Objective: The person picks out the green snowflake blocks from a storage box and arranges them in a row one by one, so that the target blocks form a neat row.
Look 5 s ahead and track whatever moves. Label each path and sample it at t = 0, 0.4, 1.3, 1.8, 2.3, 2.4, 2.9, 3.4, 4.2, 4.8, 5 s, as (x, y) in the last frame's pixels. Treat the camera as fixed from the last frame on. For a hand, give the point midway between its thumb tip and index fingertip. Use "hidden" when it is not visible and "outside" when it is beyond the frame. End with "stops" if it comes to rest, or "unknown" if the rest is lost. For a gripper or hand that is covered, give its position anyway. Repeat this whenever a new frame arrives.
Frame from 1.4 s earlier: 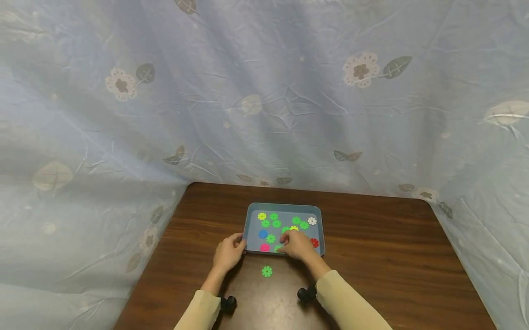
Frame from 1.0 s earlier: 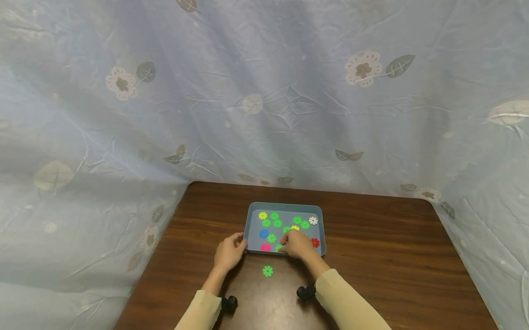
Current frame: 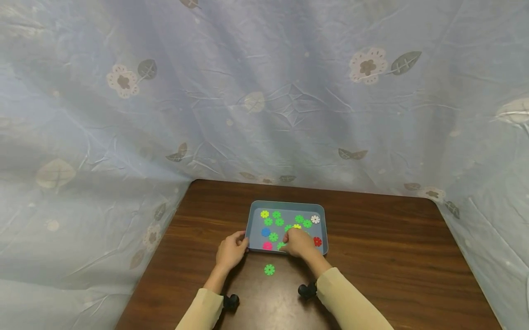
green snowflake block: (282, 246) (283, 244) (279, 266) (280, 271) stops
green snowflake block: (274, 237) (274, 237) (274, 237) (274, 237) (274, 237) (274, 237) (274, 237) (273, 237) (279, 237) (287, 255) (291, 265)
right hand: (282, 246) (282, 244) (279, 263) (280, 269) (280, 259) (281, 253) (275, 236) (272, 237) (279, 236) (287, 253) (290, 262)

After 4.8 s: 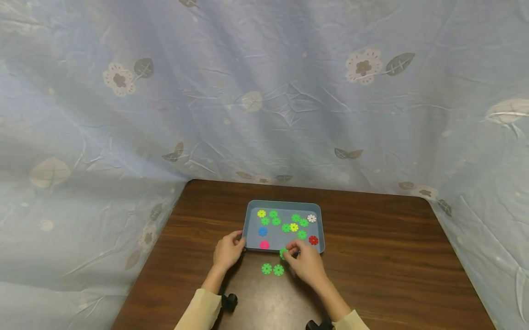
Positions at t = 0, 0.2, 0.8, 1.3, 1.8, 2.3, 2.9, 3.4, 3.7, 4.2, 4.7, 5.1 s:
green snowflake block: (284, 254) (288, 264) (291, 272) stops
green snowflake block: hidden hidden hidden hidden hidden (286, 228) (286, 229) (289, 229) (295, 229) (305, 252) (304, 271) (303, 272)
right hand: (284, 252) (287, 261) (292, 269) (292, 267) (289, 245) (283, 229) (282, 228) (284, 229) (290, 227) (303, 247) (303, 267) (300, 271)

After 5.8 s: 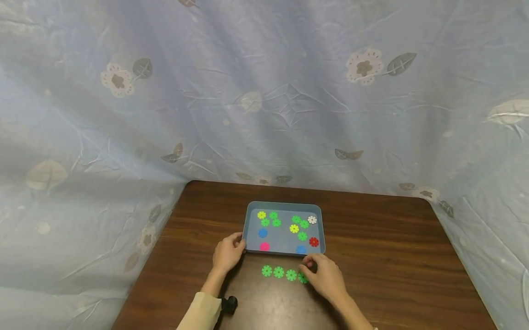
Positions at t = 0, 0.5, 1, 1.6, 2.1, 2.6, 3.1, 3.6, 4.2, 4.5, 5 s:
green snowflake block: (303, 237) (303, 237) (303, 235) (301, 234) (302, 234) (307, 245) (316, 271) (315, 276) stops
right hand: (301, 265) (303, 241) (298, 232) (301, 234) (301, 233) (306, 242) (315, 267) (313, 274) (313, 273) (307, 262) (289, 237)

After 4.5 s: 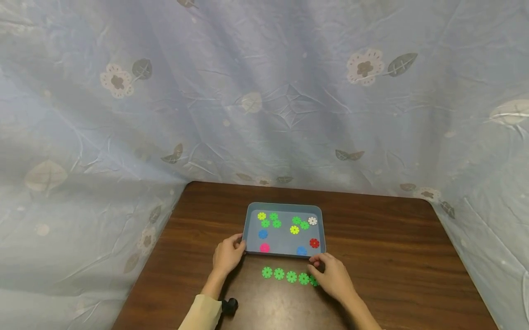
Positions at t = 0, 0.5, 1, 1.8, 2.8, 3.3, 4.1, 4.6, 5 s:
green snowflake block: (277, 224) (277, 224) (277, 224) (277, 224) (300, 229) (325, 248) (328, 277) stops
right hand: (308, 264) (289, 238) (279, 223) (277, 225) (300, 230) (326, 248) (330, 276) (329, 272) (319, 249)

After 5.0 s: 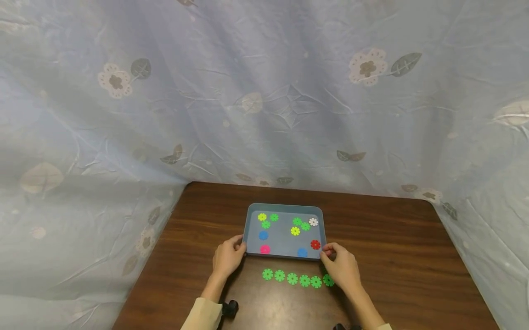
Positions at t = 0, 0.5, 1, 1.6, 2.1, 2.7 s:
green snowflake block: (266, 225) (266, 225) (265, 225) (267, 224) (268, 224) (288, 229)
right hand: (320, 250) (285, 228) (266, 222) (265, 223) (268, 222) (287, 225)

